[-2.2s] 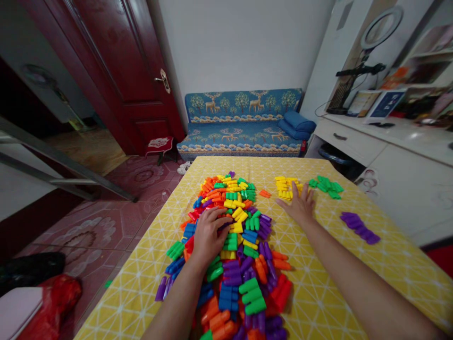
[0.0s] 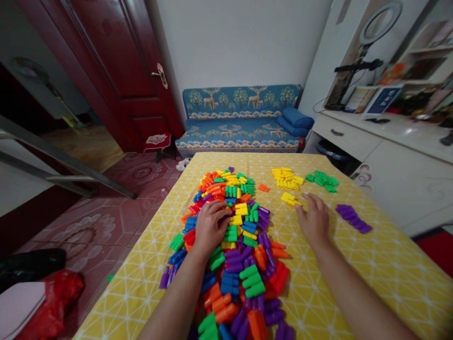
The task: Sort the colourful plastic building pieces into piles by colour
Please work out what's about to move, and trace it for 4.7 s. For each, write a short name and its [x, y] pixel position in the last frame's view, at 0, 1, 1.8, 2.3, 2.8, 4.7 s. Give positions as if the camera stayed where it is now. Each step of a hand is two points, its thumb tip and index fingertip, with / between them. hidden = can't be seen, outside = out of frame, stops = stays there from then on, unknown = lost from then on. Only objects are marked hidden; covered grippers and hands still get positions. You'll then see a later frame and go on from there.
yellow plastic piece: [290, 199] [283, 205] [287, 192] [286, 190] [286, 190] hidden
right hand: [299, 205]/[301, 197] [293, 204]/[291, 197] [284, 203]/[283, 203] [291, 200]/[291, 198] [293, 195]/[300, 194] unknown

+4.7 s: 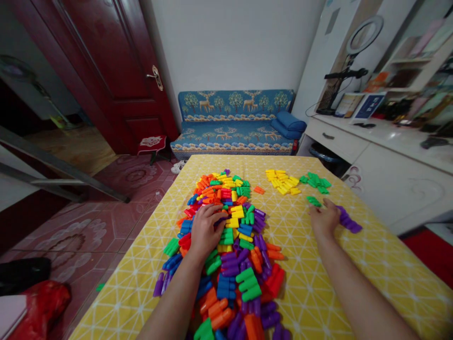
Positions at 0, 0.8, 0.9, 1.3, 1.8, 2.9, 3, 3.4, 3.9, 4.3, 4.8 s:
yellow two-peg piece: hidden hidden hidden hidden hidden [274, 202] [274, 202] [278, 200] [283, 199] stops
pair of green plastic pieces: hidden hidden hidden hidden [249, 217] [273, 211] [277, 226] [283, 235] [283, 235] [281, 234] [307, 209]

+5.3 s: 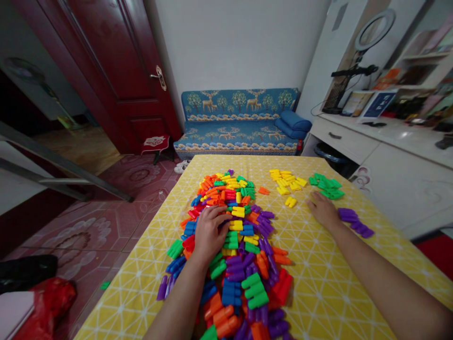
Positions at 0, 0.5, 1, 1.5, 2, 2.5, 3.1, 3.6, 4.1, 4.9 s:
yellow two-peg piece: [291, 202] [290, 196] [288, 193] [289, 195] hidden hidden hidden hidden hidden hidden
right hand: [308, 200]/[309, 194] [291, 211]/[288, 204] [291, 208]/[286, 199] [292, 209]/[290, 202] [298, 191]/[296, 187] [298, 184]/[298, 187] [270, 192]/[267, 190] [217, 199]/[213, 186] [211, 202]/[209, 198] [247, 194]/[245, 196]

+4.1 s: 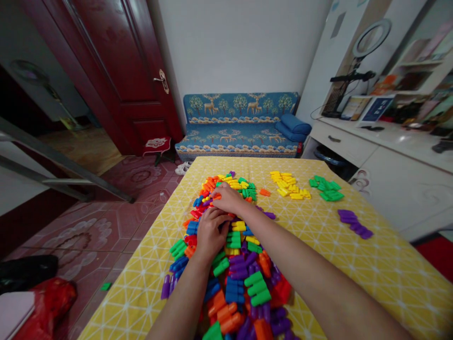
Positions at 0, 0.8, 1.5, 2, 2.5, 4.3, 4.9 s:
yellow plastic piece: [243, 212] [243, 212] [243, 212] [259, 206] [294, 187] hidden hidden
yellow plastic piece: [239, 226] [239, 226] [239, 226] [239, 226] [239, 226] [300, 191] [304, 194]
orange two-peg piece: hidden hidden hidden [275, 234] [275, 234] [275, 234] [283, 222]
right hand: [214, 203]/[212, 198] [249, 195]/[247, 197] [261, 218]/[259, 212] [262, 206]/[262, 201] [290, 191]/[292, 183] [298, 193]/[300, 187] [283, 224]/[279, 218]

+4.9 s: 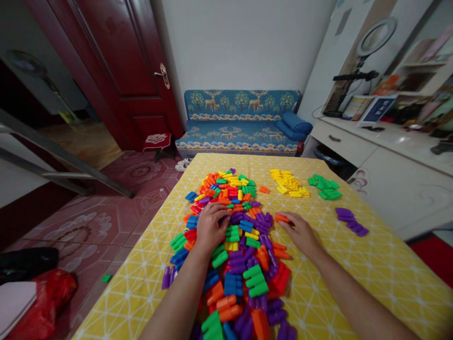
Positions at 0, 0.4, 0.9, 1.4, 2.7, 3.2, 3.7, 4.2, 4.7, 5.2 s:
orange two-peg piece: [282, 218] [307, 219] [297, 211] stops
orange three-peg piece: hidden hidden hidden hidden [229, 224] [245, 215] [313, 212] [309, 207] [310, 209] [311, 212]
left hand: [229, 216]/[233, 214] [229, 216]/[233, 215] [229, 216]/[233, 215] [229, 216]/[233, 215] [228, 215]/[231, 212] [229, 217]/[232, 206] [229, 215]/[232, 206] [229, 215]/[232, 207] [209, 205]/[215, 201] [235, 197]/[241, 191]
right hand: [282, 220]/[278, 214] [306, 214]/[307, 209] [296, 214]/[290, 204] [274, 217]/[274, 205] [236, 229]/[240, 225] [255, 210]/[254, 203] [324, 214]/[321, 212] [310, 210]/[307, 203] [298, 210]/[290, 206] [285, 212]/[277, 213]

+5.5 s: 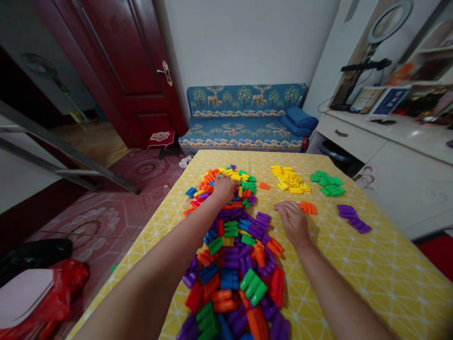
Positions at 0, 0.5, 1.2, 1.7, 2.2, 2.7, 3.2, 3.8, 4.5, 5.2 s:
red plastic piece: [235, 189] [270, 211] [344, 217] [369, 237] [397, 259] stops
purple plastic piece: hidden hidden [261, 220] [261, 220] [261, 220] [261, 220] [261, 225] [262, 231] [261, 227] [274, 224]
left hand: [232, 192]/[238, 188] [274, 215]/[271, 210] [232, 233]/[234, 227] [232, 232]/[234, 227] [232, 233]/[234, 227] [232, 233]/[234, 228] [231, 232]/[233, 228] stops
right hand: [280, 208]/[274, 211] [272, 217]/[267, 203] [340, 220]/[339, 211] unknown

